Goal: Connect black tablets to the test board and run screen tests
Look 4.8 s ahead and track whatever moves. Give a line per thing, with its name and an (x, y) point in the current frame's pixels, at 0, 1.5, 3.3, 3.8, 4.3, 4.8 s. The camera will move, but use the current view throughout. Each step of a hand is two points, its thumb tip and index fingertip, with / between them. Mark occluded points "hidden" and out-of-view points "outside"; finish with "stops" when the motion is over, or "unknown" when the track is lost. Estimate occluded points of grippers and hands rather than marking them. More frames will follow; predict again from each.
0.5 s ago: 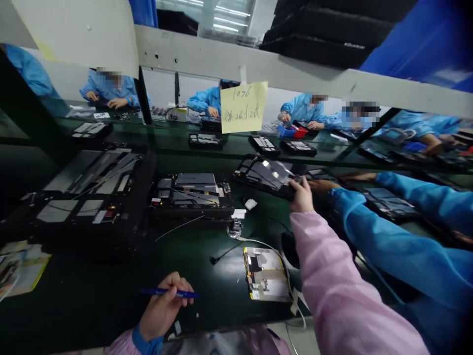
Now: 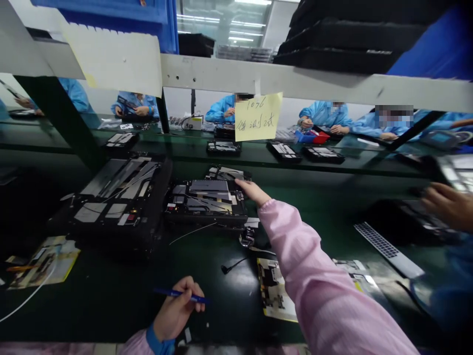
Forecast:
black tablet: (228, 177) (212, 183) stops
black tablet: (205, 198) (209, 304) (203, 294) (206, 313) (213, 296) (197, 300)
blue pen: (181, 295) (147, 318) (138, 353) outside (128, 336) (152, 318)
left hand: (192, 286)/(192, 298) (169, 298)/(163, 297) (168, 303)/(147, 324) outside (159, 294)/(160, 301) (176, 295)/(161, 296)
right hand: (235, 180)/(237, 183) (241, 305)/(252, 271) (282, 336)/(250, 311) (285, 270)/(254, 285) (281, 307)/(266, 293) (273, 292)/(274, 269)

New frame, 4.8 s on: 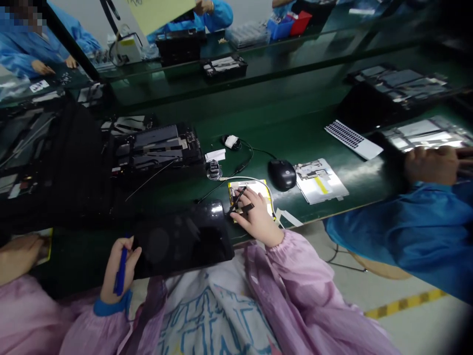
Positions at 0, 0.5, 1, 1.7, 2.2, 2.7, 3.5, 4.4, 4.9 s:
black tablet: (183, 240) (207, 243) stops
blue pen: (121, 269) (214, 230) (226, 213) (225, 204) (222, 204) (221, 201) (225, 203) (227, 201) (229, 201)
left hand: (142, 246)/(127, 252) (215, 217)/(218, 223) (232, 207)/(230, 208) (234, 196)/(229, 196) (227, 199)/(224, 199) (230, 195)/(224, 194) (224, 199)/(226, 199) stops
right hand: (232, 212)/(232, 194) (236, 208)/(233, 208) (247, 216)/(246, 220) (247, 210)/(250, 217) (235, 224)/(234, 207) (238, 204)/(238, 206) (238, 227)/(234, 206) (233, 224)/(234, 203) (231, 225)/(232, 200)

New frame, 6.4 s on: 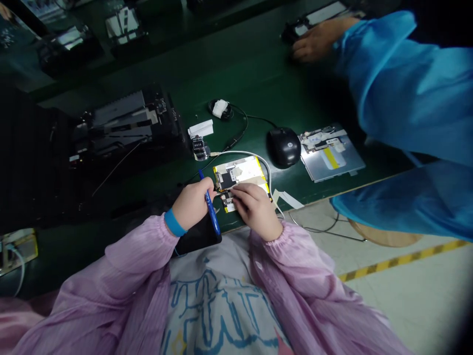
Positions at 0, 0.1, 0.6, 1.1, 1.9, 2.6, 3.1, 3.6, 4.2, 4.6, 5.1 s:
black tablet: (194, 233) (194, 233) (194, 233) (194, 233) (194, 233) (194, 233) (194, 233) (194, 233) (194, 233) (194, 233) (151, 240)
blue pen: (210, 204) (210, 204) (210, 206) (211, 207) (211, 206) (211, 206) (211, 206) (212, 204) (212, 201) (126, 228) (114, 245)
left hand: (214, 193)/(209, 198) (213, 194)/(209, 199) (211, 196)/(211, 202) (211, 197)/(212, 202) (210, 196)/(210, 202) (212, 195)/(210, 200) (211, 194)/(209, 200) (215, 196)/(211, 199) (218, 197)/(211, 199) (144, 210)/(138, 212) (117, 232)/(113, 236)
right hand: (235, 199)/(227, 191) (234, 200)/(226, 192) (231, 201)/(226, 192) (231, 203)/(225, 191) (232, 201)/(226, 191) (230, 203)/(224, 191) (230, 203)/(224, 191) (230, 203)/(223, 190) (228, 204)/(225, 187) (225, 192)/(227, 184) (224, 189)/(226, 178)

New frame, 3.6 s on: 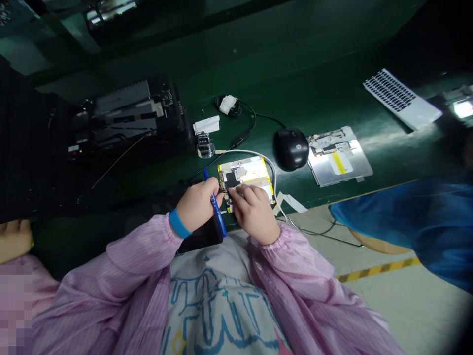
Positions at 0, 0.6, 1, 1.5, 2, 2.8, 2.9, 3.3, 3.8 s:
black tablet: (195, 236) (195, 236) (195, 236) (157, 233) (148, 244) (147, 253) (147, 254) (150, 252) (141, 256)
blue pen: (215, 203) (215, 200) (126, 224) (112, 240) (102, 246) (105, 245) (105, 247) (104, 250) (98, 254)
yellow-edged test board: (246, 183) (246, 183) (241, 183) (237, 189) (231, 197) stops
left hand: (219, 195)/(215, 198) (221, 196)/(215, 198) (145, 207)/(139, 208) (116, 226)/(111, 230) (105, 231)/(99, 236) (106, 229)/(103, 236) (108, 229)/(103, 237) (107, 233)/(101, 239) (104, 239)/(101, 237)
right hand: (233, 203)/(227, 189) (232, 204)/(229, 186) (229, 192)/(231, 183) (227, 188)/(230, 177) (167, 254)/(158, 220) (163, 268)/(141, 265) (163, 270)/(141, 265) (123, 221)/(127, 208) (111, 232)/(111, 238)

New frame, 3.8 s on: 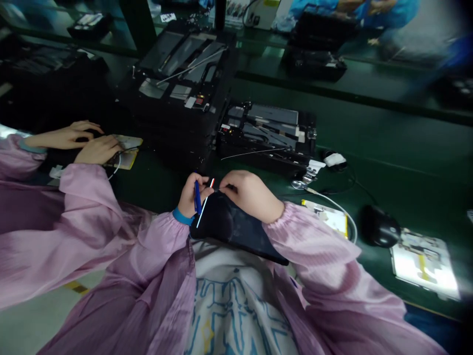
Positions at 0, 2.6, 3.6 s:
right hand: (224, 188)/(220, 192) (317, 227)/(312, 213) unknown

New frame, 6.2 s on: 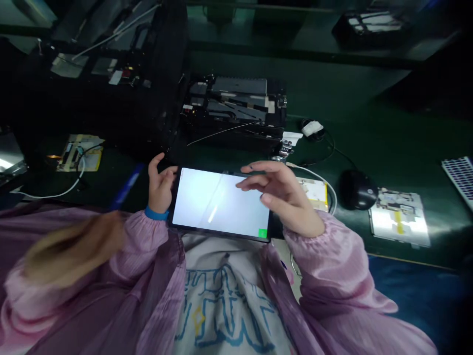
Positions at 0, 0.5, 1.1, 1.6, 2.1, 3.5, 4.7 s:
black tablet: (221, 204) (221, 201) (222, 203) (223, 203) (223, 204) (217, 195) (216, 197)
white cable: (328, 185) (328, 185) (328, 185) (328, 185) (328, 185) (355, 196) (356, 191)
left hand: (174, 170)/(171, 159) (175, 169)/(173, 165) (179, 171)/(174, 164) (183, 172)/(175, 165) (181, 171)/(175, 164) (188, 164)/(168, 154) (184, 165)/(169, 157)
right hand: (258, 197)/(255, 171) (227, 221)/(224, 217) (258, 228)/(265, 197) (234, 233)/(224, 222) (234, 236)/(228, 219) (289, 207)/(288, 206) (286, 204)/(282, 206)

